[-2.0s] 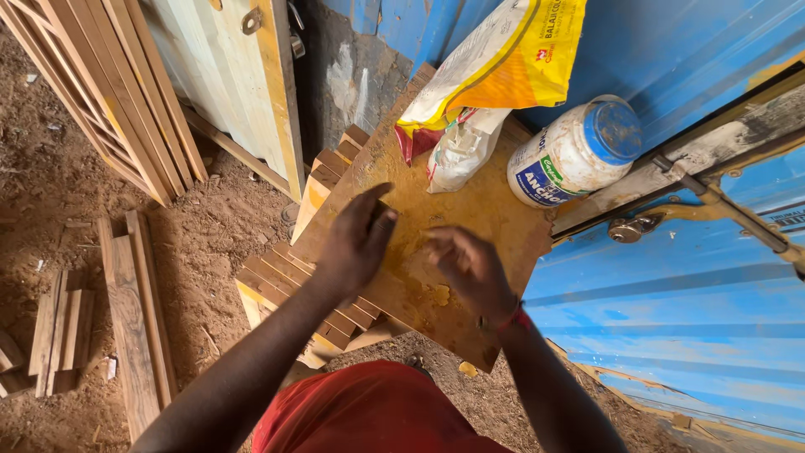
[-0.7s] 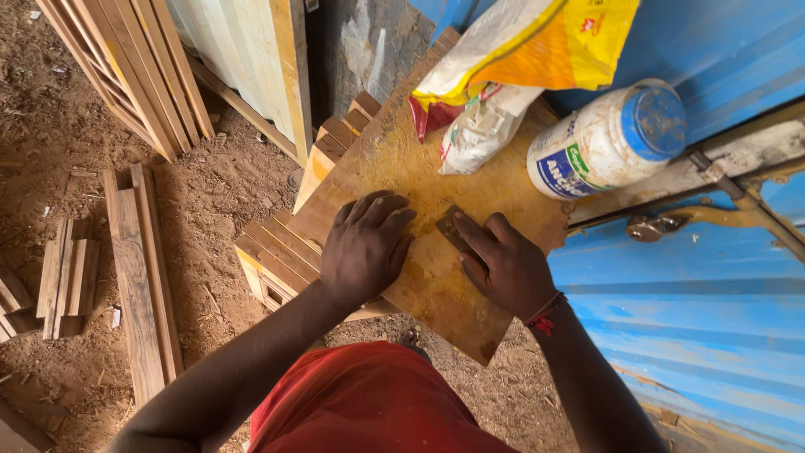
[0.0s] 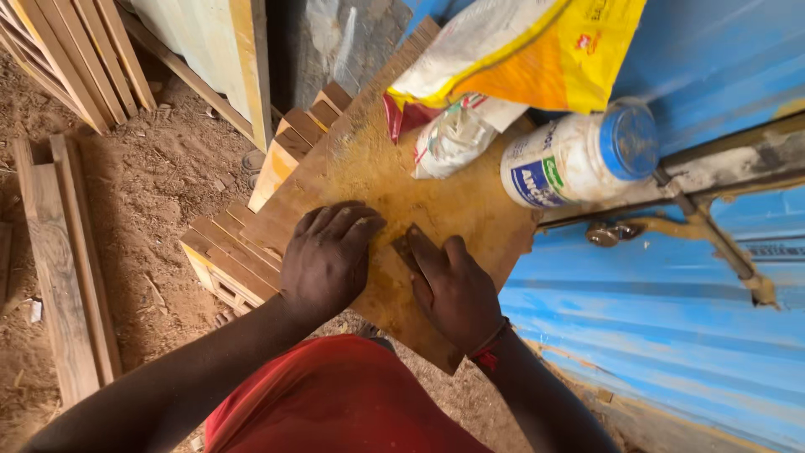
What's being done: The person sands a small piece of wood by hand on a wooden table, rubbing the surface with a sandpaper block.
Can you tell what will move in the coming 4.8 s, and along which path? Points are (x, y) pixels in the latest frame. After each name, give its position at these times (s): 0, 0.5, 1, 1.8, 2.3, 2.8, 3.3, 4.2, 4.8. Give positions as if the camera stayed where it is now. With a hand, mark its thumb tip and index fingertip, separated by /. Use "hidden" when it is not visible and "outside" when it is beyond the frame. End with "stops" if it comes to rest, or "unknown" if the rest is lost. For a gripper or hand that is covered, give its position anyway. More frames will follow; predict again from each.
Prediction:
flat dark metal scraper blade: (413, 258) (426, 274) (404, 263) (405, 252) (432, 262) (441, 289) stops
broad tan flake of dried putty: hidden hidden hidden hidden hidden hidden (413, 174) (393, 191) (398, 174)
left hand: (366, 238)/(377, 219) (367, 232)/(379, 213) (366, 236)/(380, 214) (380, 243)/(377, 213) (376, 232)/(379, 219) (368, 214)/(364, 196) (383, 217)/(382, 207) (388, 207)/(381, 182) (384, 182)/(377, 166)
right hand: (413, 280)/(413, 232) (423, 293)/(424, 244) (409, 291)/(400, 247) (404, 271)/(407, 226) (422, 275)/(436, 232) (400, 223)/(399, 202) (410, 182)/(412, 177) (403, 197)/(398, 187) (396, 185)/(412, 173)

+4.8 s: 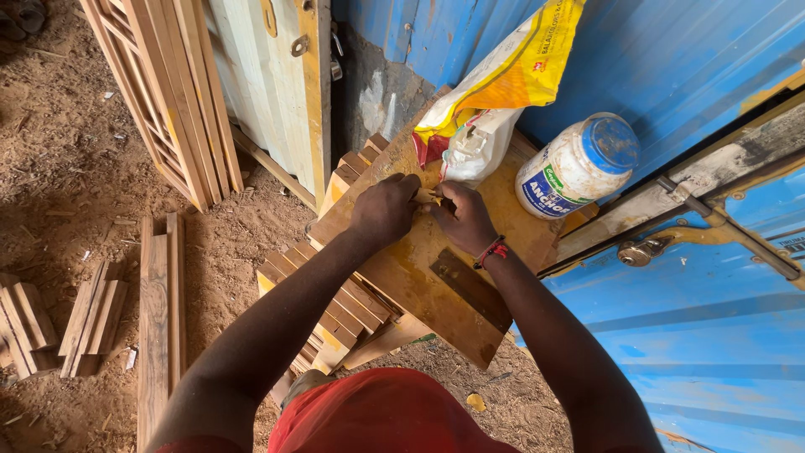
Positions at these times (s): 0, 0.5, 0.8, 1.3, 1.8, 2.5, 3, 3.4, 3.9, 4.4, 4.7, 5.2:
broad tan flake of dried putty: (429, 199) (437, 190) (440, 191) (446, 187) (459, 171) hidden hidden hidden hidden hidden hidden hidden
left hand: (418, 205)/(412, 193) (425, 191)/(424, 181) (424, 204)/(427, 186) (427, 192)/(426, 180) (439, 176)/(440, 165) (321, 210)/(308, 182) (415, 209)/(411, 195) (415, 204)/(409, 191) (418, 206)/(415, 187) (419, 200)/(412, 184) (414, 191)/(407, 180) (392, 200)/(387, 176)
right hand: (428, 209)/(440, 199) (430, 200)/(439, 187) (435, 198)/(442, 179) (440, 191)/(445, 185) (475, 196)/(471, 196) (427, 208)/(423, 199) (431, 204)/(431, 193) (433, 200)/(428, 191) (435, 186)/(440, 177) (434, 181)/(434, 175) (437, 192)/(432, 181) (429, 209)/(443, 205)

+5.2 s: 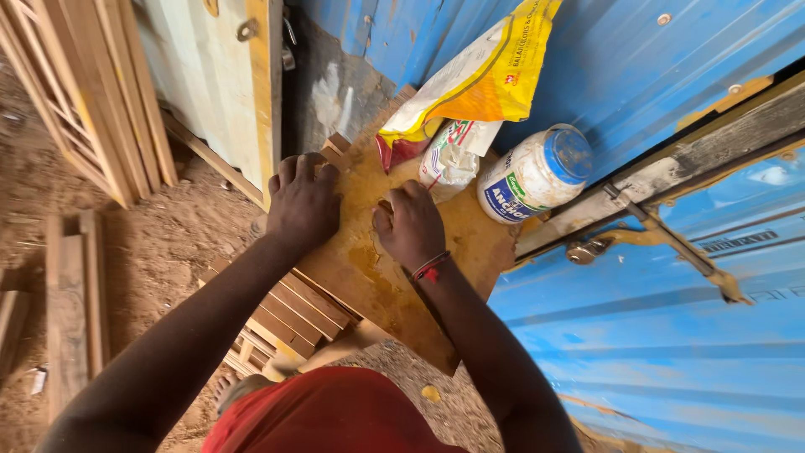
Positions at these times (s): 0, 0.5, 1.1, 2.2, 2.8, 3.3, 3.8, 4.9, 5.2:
thin yellowish strip of dried putty: hidden hidden (372, 198) (368, 215) (384, 239) hidden hidden hidden hidden
left hand: (338, 200)/(332, 175) (336, 196)/(336, 174) (326, 192)/(336, 175) (347, 224)/(357, 211) (347, 220)/(358, 206) (352, 244)/(359, 232) (342, 245)/(356, 228) (321, 216)/(333, 193) (327, 238)/(353, 208)
right hand: (378, 209)/(392, 205) (377, 200)/(389, 197) (371, 203)/(375, 200) (358, 244)/(365, 229) (370, 240)/(372, 239) (396, 338)/(397, 312) (353, 257)/(360, 242) (323, 255)/(351, 216) (338, 290)/(351, 261)

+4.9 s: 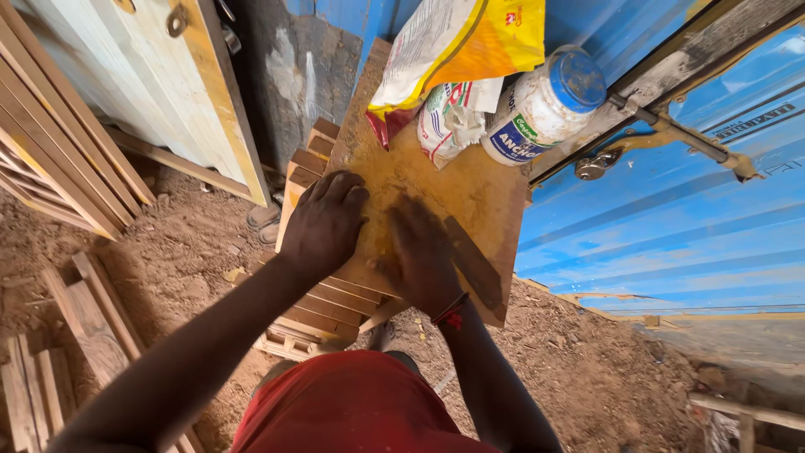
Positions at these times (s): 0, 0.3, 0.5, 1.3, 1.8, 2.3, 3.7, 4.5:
left hand: (362, 220)/(366, 194) (374, 241)/(391, 203) (376, 255)/(390, 219) (424, 248)/(440, 207) (434, 208)/(438, 204) (419, 204)/(422, 197) (411, 173)/(423, 158) (417, 187)/(420, 184)
right hand: (376, 259)/(392, 213) (400, 288)/(402, 255) (464, 266)/(480, 235) (447, 286)/(469, 243) (472, 282)/(477, 246) (468, 281)/(475, 247) (422, 206)/(423, 193) (438, 173)/(444, 167)

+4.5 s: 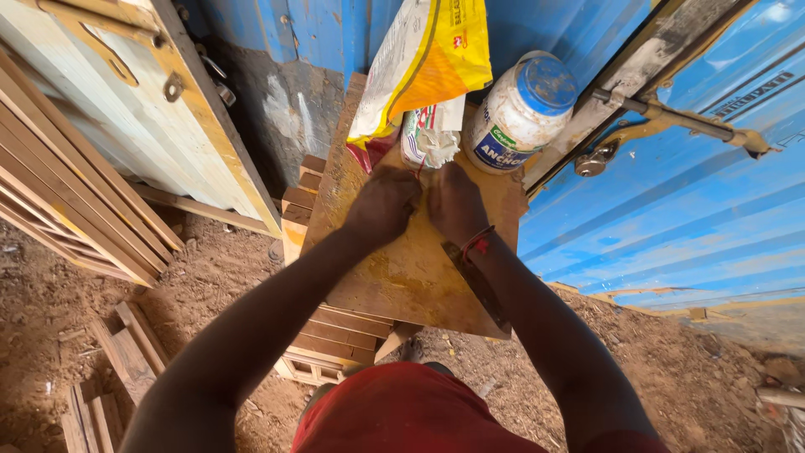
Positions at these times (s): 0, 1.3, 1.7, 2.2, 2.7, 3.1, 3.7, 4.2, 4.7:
flat dark metal scraper blade: (475, 283) (491, 298) (570, 290) (443, 251) (407, 220) (402, 221) (400, 230) (397, 233) (418, 245)
left hand: (411, 204)/(414, 201) (436, 262)/(432, 198) (523, 322)/(546, 283) (365, 240)/(362, 199) (366, 237)/(363, 194) (367, 238)/(365, 194) (362, 236)/(364, 194) (356, 234)/(361, 196) (352, 234)/(360, 200)
right hand: (431, 189)/(436, 183) (489, 302)/(504, 265) (601, 288)/(606, 271) (439, 264)/(432, 227) (407, 238)/(394, 215) (398, 235)/(390, 211) (403, 254)/(389, 230) (396, 253)/(389, 228) (432, 267)/(409, 248)

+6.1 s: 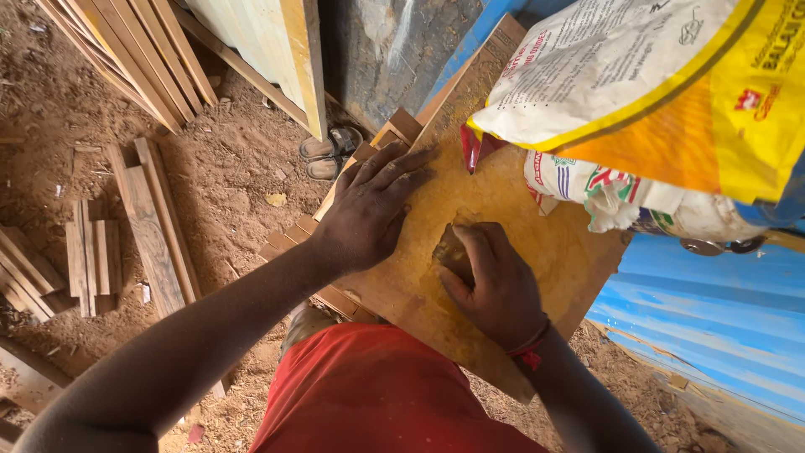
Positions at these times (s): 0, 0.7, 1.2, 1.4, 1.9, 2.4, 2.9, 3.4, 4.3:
flat dark metal scraper blade: (454, 254) (457, 242) (456, 228) (435, 250) (499, 275) (460, 249) (412, 256) (469, 247) (452, 230)
small yellow flake of dried putty: hidden hidden (431, 209) (410, 219) hidden hidden hidden hidden hidden
left hand: (399, 210)/(428, 171) (396, 208)/(427, 166) (409, 211)/(425, 171) (415, 234)/(415, 181) (345, 223)/(339, 210) (383, 240)/(388, 196) (379, 238)/(389, 197) (401, 236)/(408, 186) (417, 208)/(445, 168)
right hand: (444, 272)/(454, 228) (451, 266)/(449, 219) (443, 247)/(449, 197) (432, 263)/(432, 221) (501, 305)/(500, 255) (481, 275)/(446, 253) (435, 292)/(401, 262) (467, 278)/(466, 232) (447, 258)/(467, 211)

